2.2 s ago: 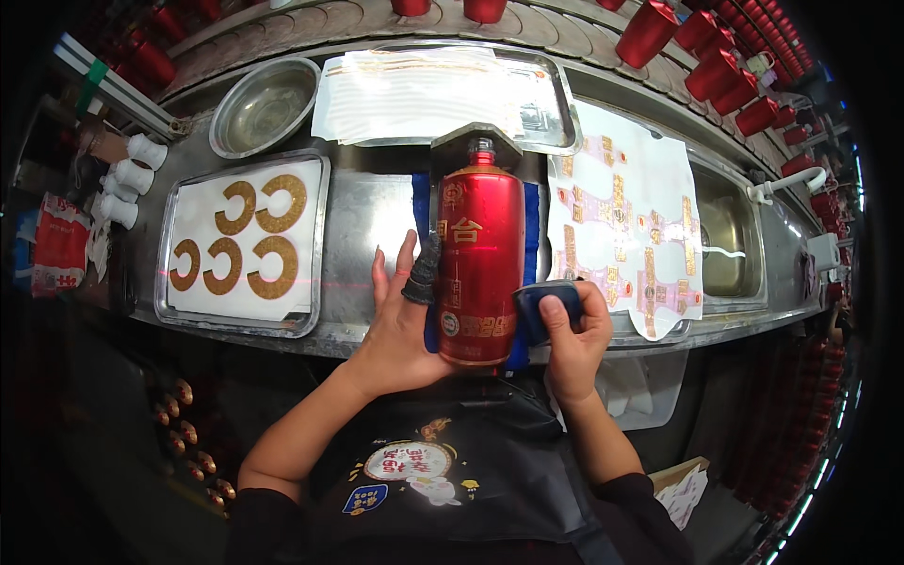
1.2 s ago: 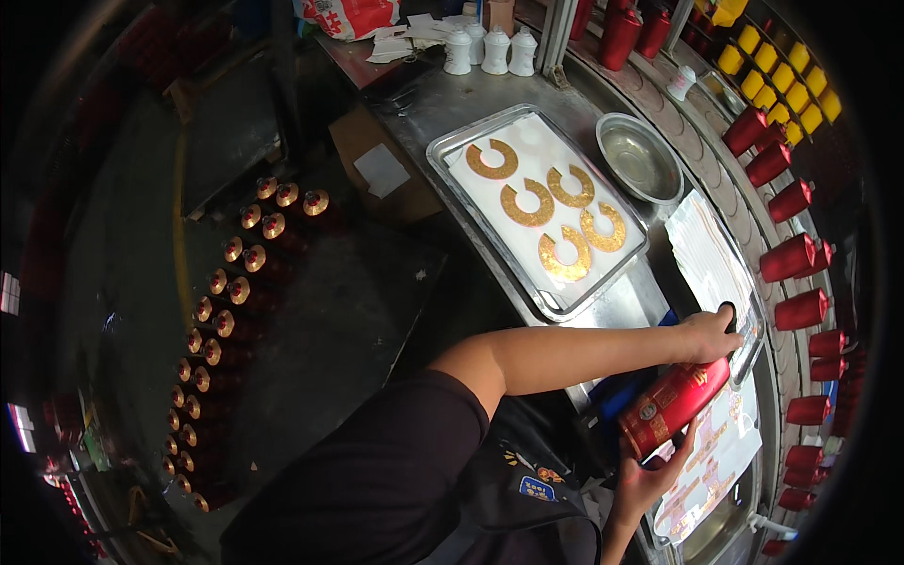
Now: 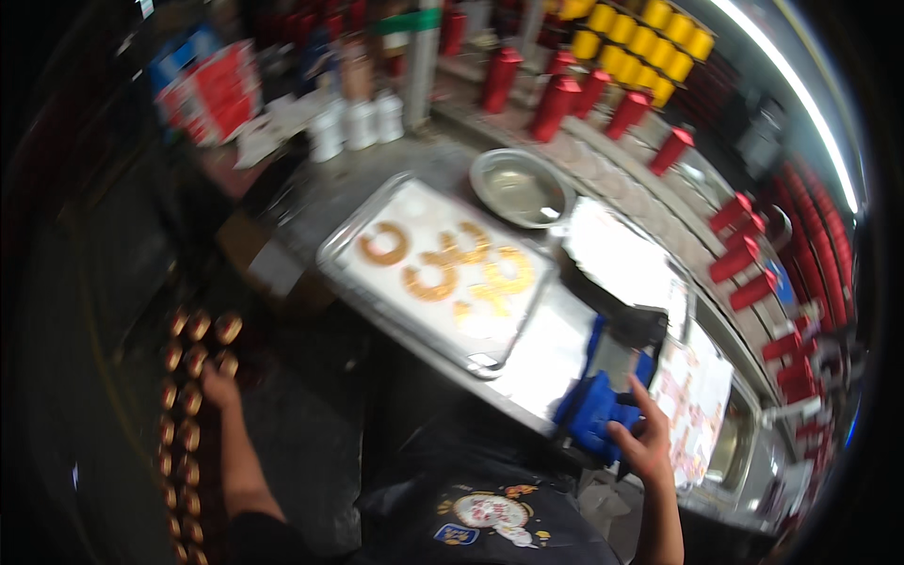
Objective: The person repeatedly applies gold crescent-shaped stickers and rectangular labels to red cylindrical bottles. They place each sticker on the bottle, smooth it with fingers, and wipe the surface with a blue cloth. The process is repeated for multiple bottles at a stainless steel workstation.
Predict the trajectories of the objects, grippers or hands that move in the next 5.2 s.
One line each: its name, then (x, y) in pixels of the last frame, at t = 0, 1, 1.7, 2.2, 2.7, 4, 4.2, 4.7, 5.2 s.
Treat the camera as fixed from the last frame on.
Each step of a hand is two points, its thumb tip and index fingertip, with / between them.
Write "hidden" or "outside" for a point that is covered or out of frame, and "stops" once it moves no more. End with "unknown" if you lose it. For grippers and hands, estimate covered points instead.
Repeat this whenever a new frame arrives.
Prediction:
plain red bottle: hidden (568, 121) (647, 340) (638, 393) (624, 369) (627, 380) stops
gold crescent sticker: (468, 243) (468, 243) (468, 243) (468, 243) (468, 243) (468, 243) (348, 196) (348, 202) (445, 403)
left hand: (223, 363)/(208, 358) (592, 102)/(565, 69) (642, 229)/(644, 248) (631, 290)/(638, 303) (627, 404)/(627, 308) (337, 206)/(312, 185) (328, 197)/(303, 178) (337, 188)/(327, 173) (505, 418)/(484, 366)
right hand: (615, 429)/(636, 378) (652, 414)/(651, 401) (622, 426)/(668, 353) (634, 467)/(664, 396) (608, 466)/(629, 433) (657, 406)/(658, 395) (655, 411)/(657, 396) (589, 476)/(587, 456) (534, 458)/(522, 425)

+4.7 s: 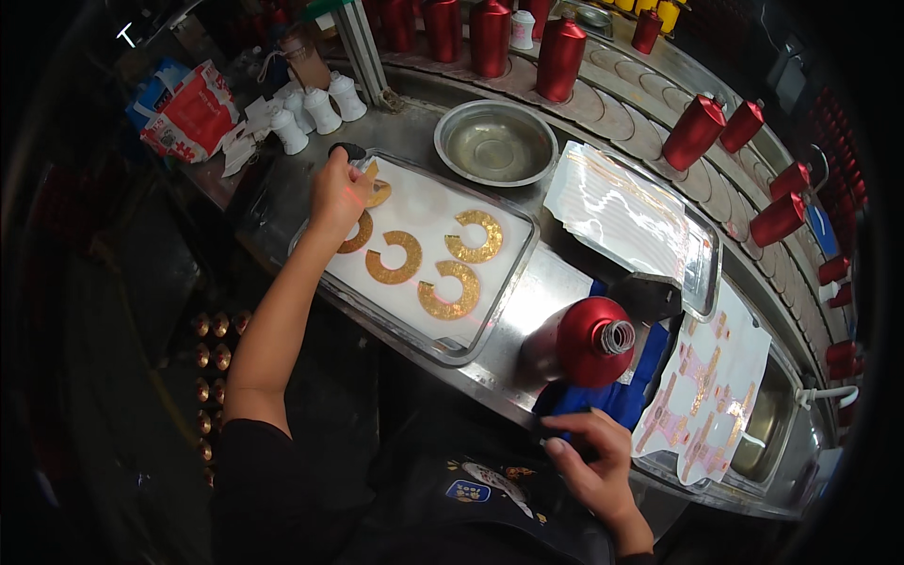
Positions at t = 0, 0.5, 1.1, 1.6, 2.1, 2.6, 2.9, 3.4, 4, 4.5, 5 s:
gold crescent sticker: (371, 188) (445, 362) (589, 361) (587, 369) (581, 369) (578, 367) (578, 367) (582, 365) (581, 338) (571, 353) (561, 355)
left hand: (363, 178)/(355, 166) (435, 351)/(425, 308) (558, 363)/(544, 319) (570, 361)/(564, 291) (570, 355)/(564, 290) (576, 372)/(564, 288) (572, 382)/(555, 290) (560, 379)/(555, 333) (595, 398)/(585, 366) (582, 389)/(586, 292) (569, 398)/(581, 295)
right hand: (550, 442)/(551, 420) (483, 404)/(481, 373) (637, 350)/(630, 317) (607, 368)/(618, 293) (603, 370)/(611, 295) (611, 358)/(607, 296) (614, 359)/(607, 292) (591, 375)/(605, 295) (625, 337)/(606, 289) (609, 338)/(603, 300) (604, 352)/(609, 313)

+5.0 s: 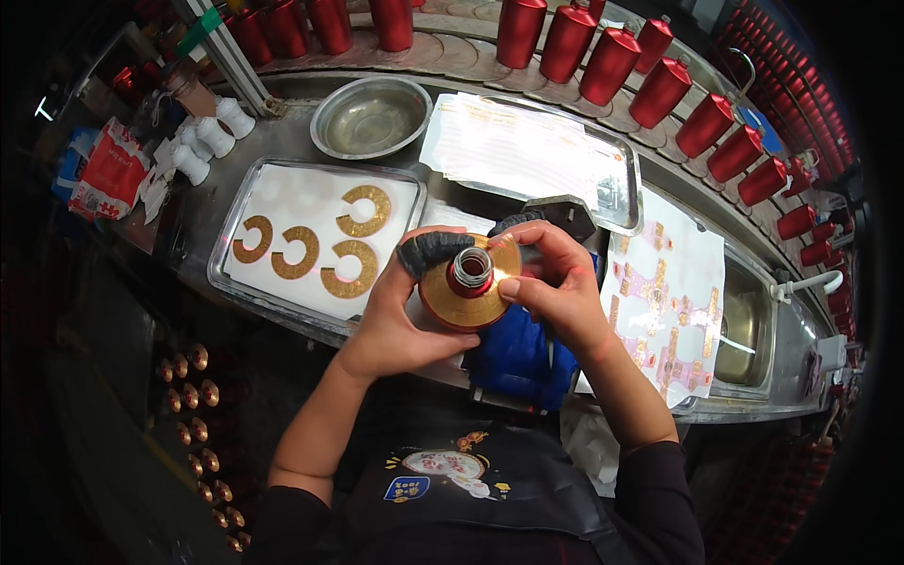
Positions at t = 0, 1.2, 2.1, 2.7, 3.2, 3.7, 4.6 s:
dark blue scraper: hidden hidden hidden hidden (538, 326) (542, 327) (534, 254)
left hand: (479, 347)/(457, 236) (472, 316)/(458, 246) (473, 319)/(460, 244) (473, 321)/(461, 246) (474, 321)/(462, 244) (474, 321)/(461, 246) (488, 310)/(463, 252)
right hand: (502, 289)/(498, 248) (493, 275)/(487, 252) (498, 276)/(490, 258) (530, 291)/(507, 278) (512, 258)/(516, 255) (529, 252)/(513, 257) (522, 257)/(535, 228)

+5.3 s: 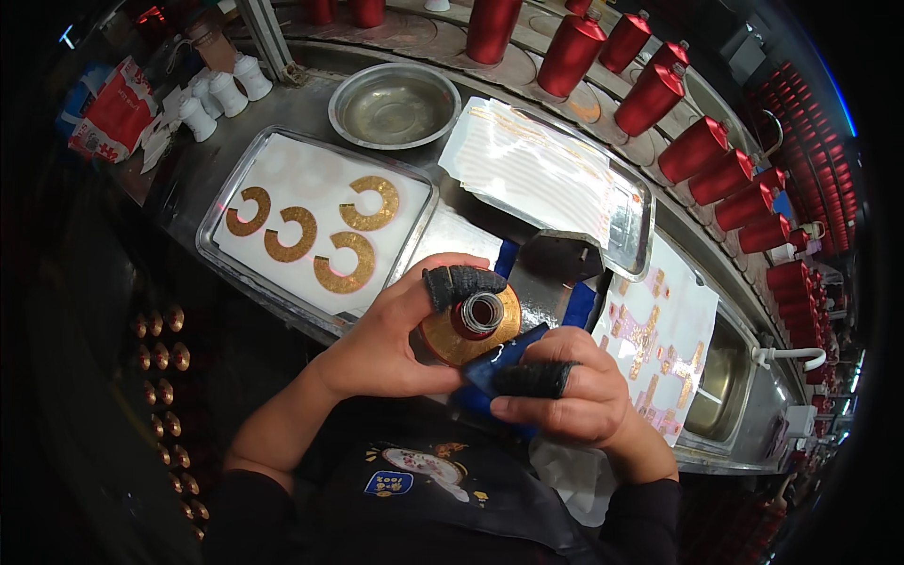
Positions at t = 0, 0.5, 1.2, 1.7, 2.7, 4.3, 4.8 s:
plain red bottle: (469, 323) (478, 313) (476, 309) (476, 313) (465, 310) (483, 302) (475, 276)
dark blue scraper: (503, 363) (486, 378) (500, 351) (492, 353) (488, 385) (503, 375) (537, 386)
gold crescent sticker: (469, 338) (483, 331) (468, 315) (473, 325) (462, 323) (481, 302) (479, 256)
left hand: (467, 372)/(490, 283) (499, 346)/(472, 278) (489, 361)/(467, 263) (485, 360)/(477, 267) (488, 355)/(447, 272) (491, 358)/(469, 268) (498, 331)/(462, 220)
right hand: (511, 398)/(499, 391) (496, 399)/(483, 382) (507, 376)/(495, 367) (498, 379)/(488, 369) (499, 390)/(503, 378) (503, 385)/(494, 384) (548, 379)/(556, 362)

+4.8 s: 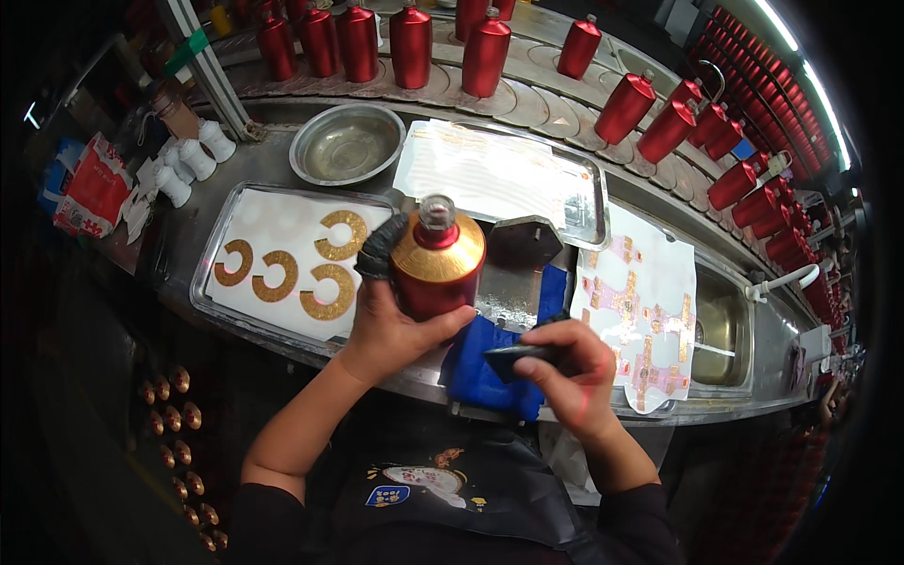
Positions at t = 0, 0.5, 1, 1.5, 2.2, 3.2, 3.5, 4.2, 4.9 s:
plain red bottle: (436, 271) (520, 328) (515, 339) (515, 339) (515, 339) (515, 339) (525, 321) stops
dark blue scraper: (517, 359) (563, 344) (583, 357) (594, 348) (669, 348) hidden hidden (565, 452) (562, 455)
gold crescent sticker: (436, 254) (529, 258) (527, 268) (527, 268) hidden hidden hidden hidden hidden
thin gold strip sticker: hidden hidden (477, 144) (473, 150) (620, 284) (526, 393) stops
left hand: (471, 318)/(417, 227) (554, 308)/(497, 280) (407, 141)/(380, 138) (397, 140)/(388, 131) (590, 265)/(600, 208) (497, 394)/(489, 322) (504, 405)/(475, 324) (470, 385)/(460, 317) (497, 393)/(475, 331)
right hand: (526, 351)/(528, 332) (537, 361)/(552, 314) (568, 336)/(573, 300) (575, 311)/(581, 277) (646, 294)/(641, 299) (554, 398)/(561, 403) (554, 402)/(560, 408) (551, 405)/(558, 411) (547, 406)/(554, 411)

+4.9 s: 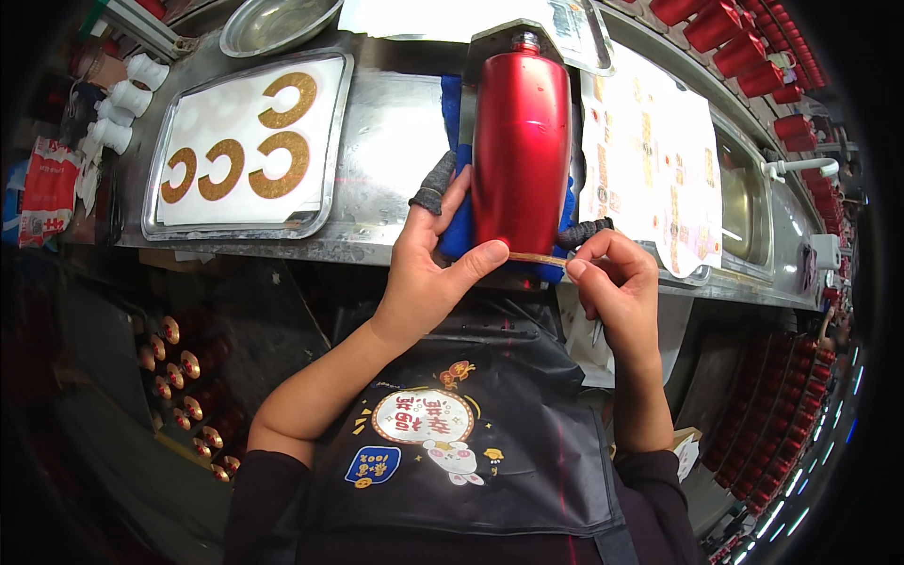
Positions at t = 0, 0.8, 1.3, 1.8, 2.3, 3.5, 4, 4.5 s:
thin gold strip sticker: (534, 258) (539, 261) (538, 261) (529, 261) (527, 261) (519, 255) (522, 257) (509, 262)
left hand: (504, 246)/(462, 171) (512, 255)/(462, 173) (507, 252)/(467, 185) (487, 244)/(455, 170) (493, 247)/(454, 171) (478, 288)/(470, 270) (510, 252)/(534, 206) (457, 289)/(458, 251)
right hand: (570, 263)/(579, 270) (571, 263)/(578, 272) (567, 260)/(575, 271) (567, 261)/(574, 271) (566, 262)/(573, 270) (552, 257)/(562, 262) (547, 259)/(554, 262) (566, 269)/(575, 272)

